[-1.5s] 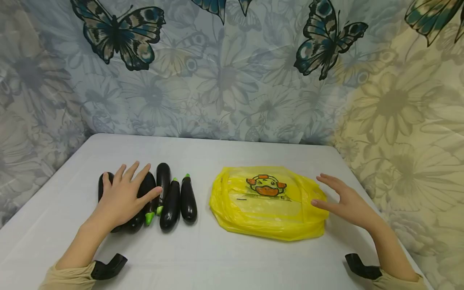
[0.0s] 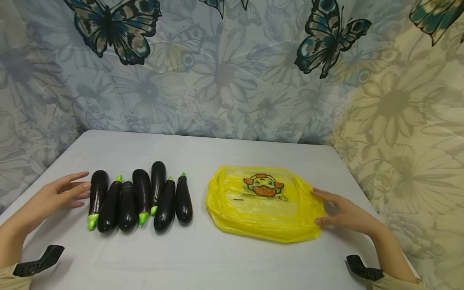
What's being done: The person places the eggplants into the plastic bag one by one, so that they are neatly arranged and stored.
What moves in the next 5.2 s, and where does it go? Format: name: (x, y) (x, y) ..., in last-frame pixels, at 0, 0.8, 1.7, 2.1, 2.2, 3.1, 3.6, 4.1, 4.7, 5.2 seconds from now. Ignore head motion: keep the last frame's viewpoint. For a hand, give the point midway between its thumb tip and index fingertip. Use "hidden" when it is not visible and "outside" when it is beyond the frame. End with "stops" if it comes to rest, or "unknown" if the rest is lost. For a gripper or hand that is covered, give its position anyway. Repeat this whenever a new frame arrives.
dark purple eggplant: (97, 196) (99, 197) (95, 195) (95, 197) (95, 197) (96, 187) (104, 185) (111, 187) (135, 188) (177, 186)
left hand: (92, 180) (101, 184) (97, 183) (97, 185) (97, 185) (94, 177) (103, 175) (111, 176) (136, 175) (181, 171)

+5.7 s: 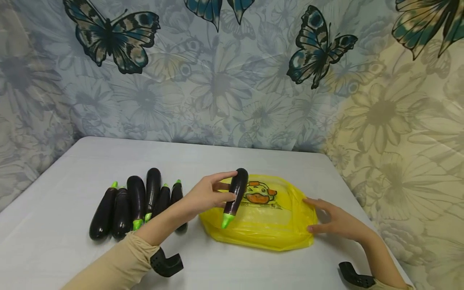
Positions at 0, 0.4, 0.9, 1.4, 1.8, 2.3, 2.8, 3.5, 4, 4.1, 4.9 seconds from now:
dark purple eggplant: (236, 195) (272, 204) (286, 206) (290, 207) (292, 208) (292, 207) (292, 208) (291, 207) stops
left hand: (243, 185) (280, 194) (294, 196) (298, 197) (300, 198) (299, 199) (299, 199) (296, 199) (295, 199) (294, 199) (284, 200)

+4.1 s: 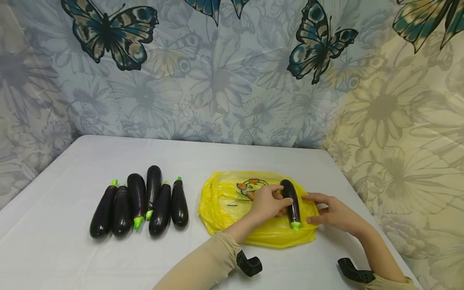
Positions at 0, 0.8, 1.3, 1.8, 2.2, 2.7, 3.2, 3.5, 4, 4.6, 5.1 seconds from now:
left hand: (295, 195) (286, 196) (226, 191) (132, 180) (106, 180) (94, 188) (94, 193) (94, 195) (101, 199) (108, 200) (112, 202)

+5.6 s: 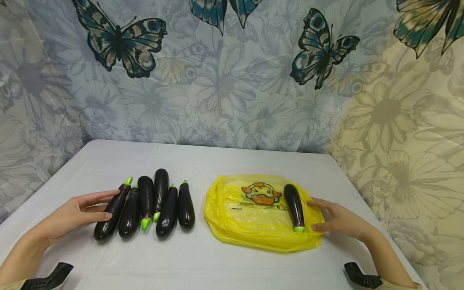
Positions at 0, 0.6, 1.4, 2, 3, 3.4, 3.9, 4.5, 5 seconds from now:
dark purple eggplant: (112, 211) (108, 208) (107, 206) (108, 204) (115, 205) (120, 200) (144, 197) (192, 196) (226, 199)
left hand: (118, 202) (117, 199) (113, 198) (114, 198) (120, 197) (126, 191) (151, 188) (200, 187) (236, 190)

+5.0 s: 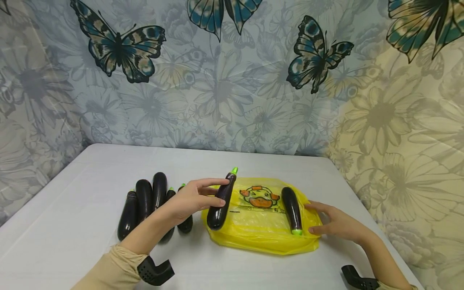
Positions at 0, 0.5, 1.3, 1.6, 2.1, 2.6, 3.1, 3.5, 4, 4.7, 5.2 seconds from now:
dark purple eggplant: (222, 201) (254, 205) (273, 207) (280, 208) stops
left hand: (233, 192) (266, 198) (285, 201) (290, 201) stops

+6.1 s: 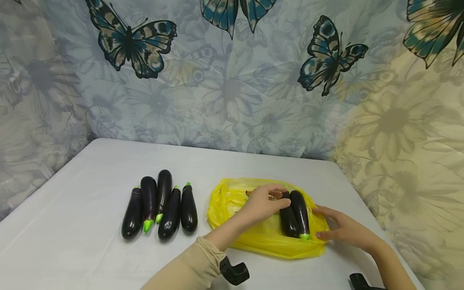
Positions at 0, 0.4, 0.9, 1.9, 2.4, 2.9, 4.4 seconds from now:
left hand: (297, 197) (228, 191) (134, 178) (130, 192) (134, 195) (137, 197) (138, 198)

